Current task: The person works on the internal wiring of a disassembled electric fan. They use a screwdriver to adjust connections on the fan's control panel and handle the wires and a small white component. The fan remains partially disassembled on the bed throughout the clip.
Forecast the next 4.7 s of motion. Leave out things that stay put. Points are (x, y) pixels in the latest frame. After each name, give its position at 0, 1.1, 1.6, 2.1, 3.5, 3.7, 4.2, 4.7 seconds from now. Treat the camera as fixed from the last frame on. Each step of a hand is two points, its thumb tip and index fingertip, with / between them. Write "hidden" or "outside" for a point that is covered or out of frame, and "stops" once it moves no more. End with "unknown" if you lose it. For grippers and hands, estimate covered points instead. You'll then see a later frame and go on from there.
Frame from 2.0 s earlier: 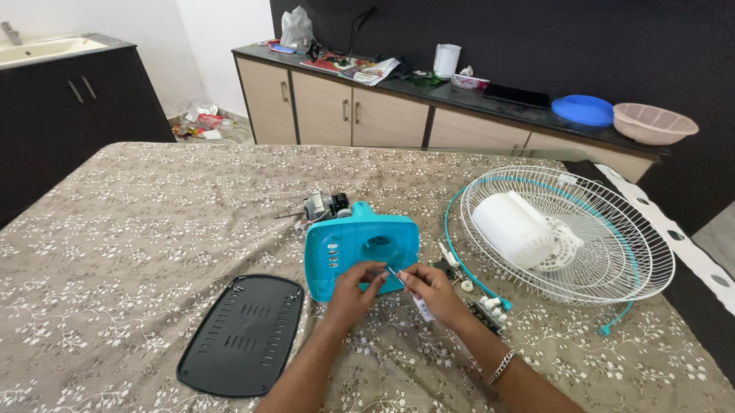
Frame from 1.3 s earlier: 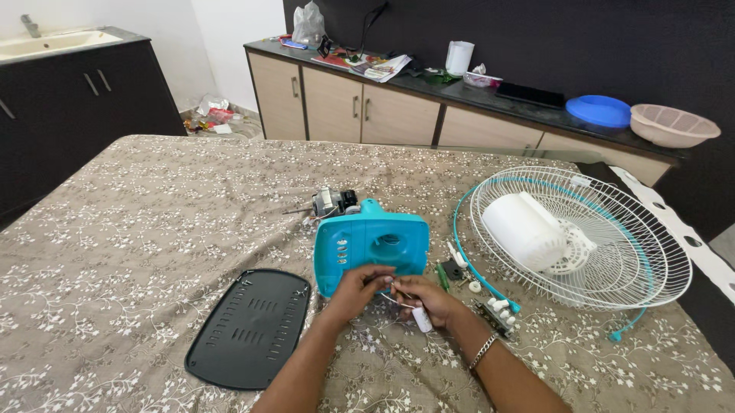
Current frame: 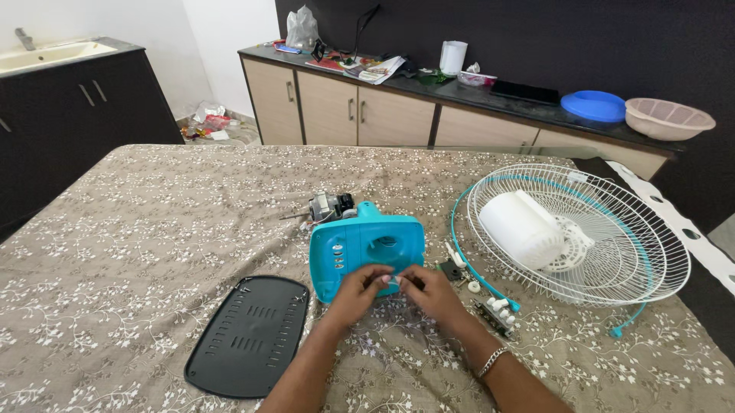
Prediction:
white cylindrical capacitor with wires: hidden hidden (420, 312) (420, 309) (434, 307) stops
right hand: (401, 284)/(401, 282) (398, 293)/(400, 286) (403, 280)/(402, 279) (410, 271)/(404, 271) (408, 279)/(406, 285) (408, 278)/(405, 284) (398, 288)/(399, 284) (406, 280)/(402, 285)

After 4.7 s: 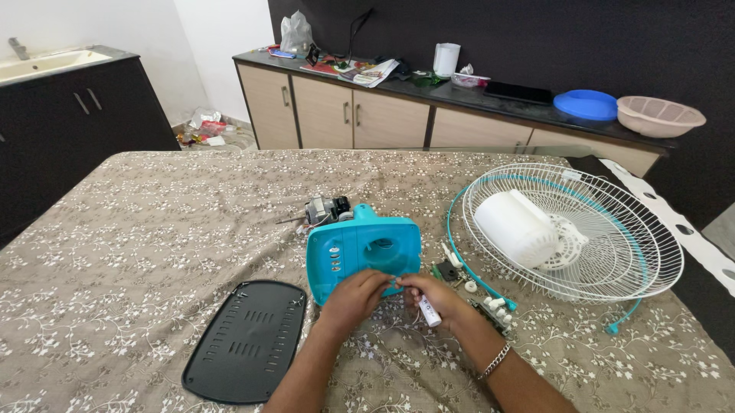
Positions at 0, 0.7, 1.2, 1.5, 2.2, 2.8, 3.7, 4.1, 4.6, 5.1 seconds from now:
right hand: (403, 280)/(398, 286) (396, 280)/(397, 286) (397, 281)/(396, 289) (393, 288)/(395, 281) (398, 284)/(393, 291) (397, 283)/(395, 289) (396, 284)/(393, 289) (395, 285)/(390, 287) (396, 283)/(394, 291) (391, 290)/(392, 282)

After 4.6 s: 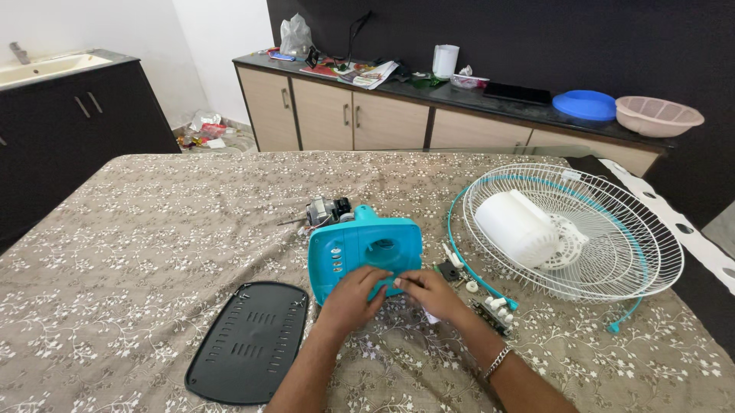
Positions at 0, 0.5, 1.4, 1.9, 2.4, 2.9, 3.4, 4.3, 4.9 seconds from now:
left hand: (385, 290)/(387, 274) (383, 285)/(384, 280) (385, 288)/(383, 283) (386, 293)/(388, 281) (383, 292)/(384, 285) stops

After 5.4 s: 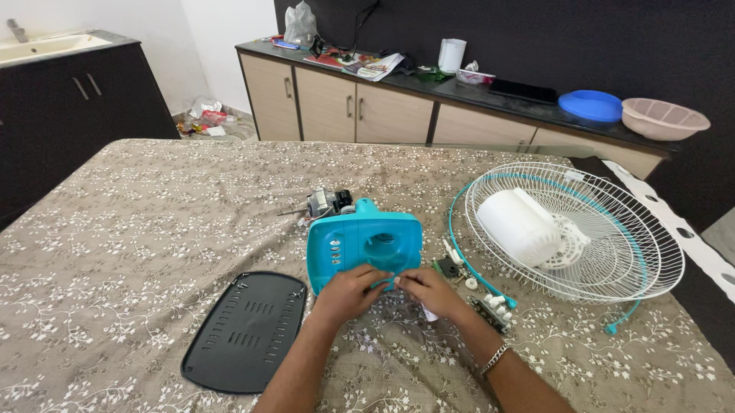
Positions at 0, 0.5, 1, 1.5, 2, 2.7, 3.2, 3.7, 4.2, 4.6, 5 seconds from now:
white cylindrical capacitor with wires: (430, 313) (429, 313) (429, 313) (429, 312) (430, 312) (428, 314) (423, 309) (418, 303) (418, 293) (401, 304) (405, 318)
left hand: (386, 286)/(389, 275) (384, 281)/(383, 278) (387, 286)/(386, 279) (386, 288)/(387, 274) (388, 287)/(386, 281) (385, 291)/(384, 280) (383, 284)/(384, 278) (397, 306)/(404, 269) (391, 290)/(393, 279) (387, 284)/(392, 275) (385, 281)/(387, 253)
right hand: (398, 281)/(397, 290) (395, 285)/(396, 279) (397, 279)/(397, 289) (398, 282)/(396, 282) (398, 279)/(395, 290) (396, 283)/(395, 291) (398, 291)/(396, 282) (415, 262)/(408, 267) (435, 253)/(423, 257) (428, 252)/(412, 265) (396, 280)/(389, 277)

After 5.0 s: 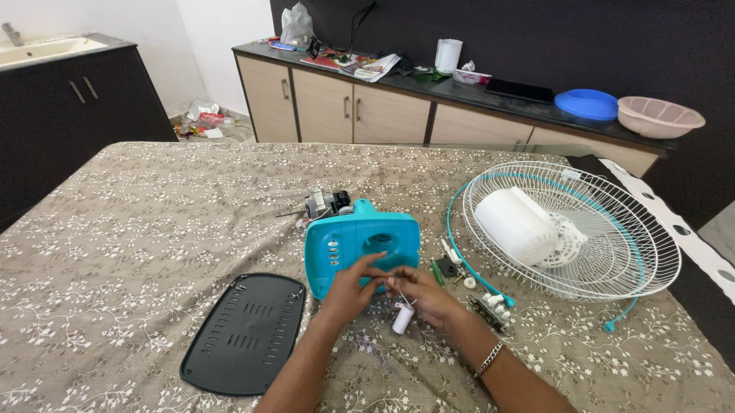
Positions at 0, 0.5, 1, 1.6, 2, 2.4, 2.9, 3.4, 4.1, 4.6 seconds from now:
white cylindrical capacitor with wires: (403, 319) (413, 310) (415, 311) (420, 315) (422, 315) stops
left hand: (383, 282)/(384, 254) (379, 277)/(382, 262) (380, 282)/(380, 281) (377, 285)/(383, 278) (381, 282)/(380, 280) (380, 289)/(384, 275) (381, 282)/(380, 280) stops

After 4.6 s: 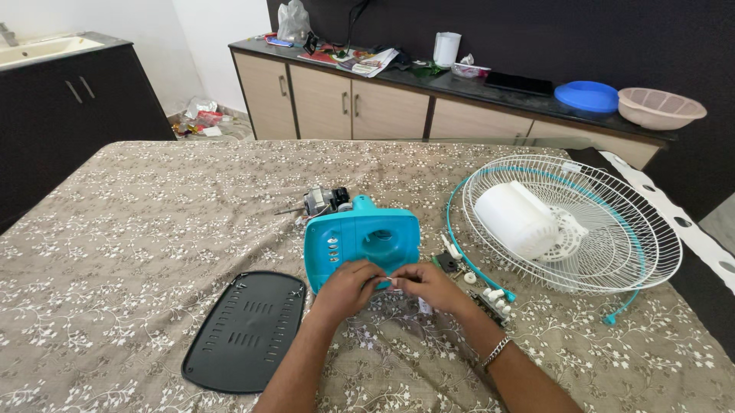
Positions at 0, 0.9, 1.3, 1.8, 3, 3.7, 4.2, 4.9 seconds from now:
white cylindrical capacitor with wires: (425, 305) hidden hidden hidden hidden (418, 307) (418, 324) (418, 324)
teal plastic fan base: (361, 250) (361, 250) (361, 250) (361, 250) (361, 250) (361, 250) (377, 256) (377, 259)
left hand: (380, 282)/(381, 277) (381, 274)/(376, 276) (381, 271)/(374, 277) (381, 269)/(373, 279) (382, 272)/(379, 264) (335, 247)/(318, 238) (302, 241)/(321, 239) (325, 240)/(310, 220)
right hand: (393, 282)/(388, 283) (392, 283)/(391, 275) (390, 282)/(387, 274) (387, 284)/(386, 278) (392, 279)/(392, 272) (395, 269)/(400, 265) (405, 262)/(413, 238) (418, 254)/(425, 245)

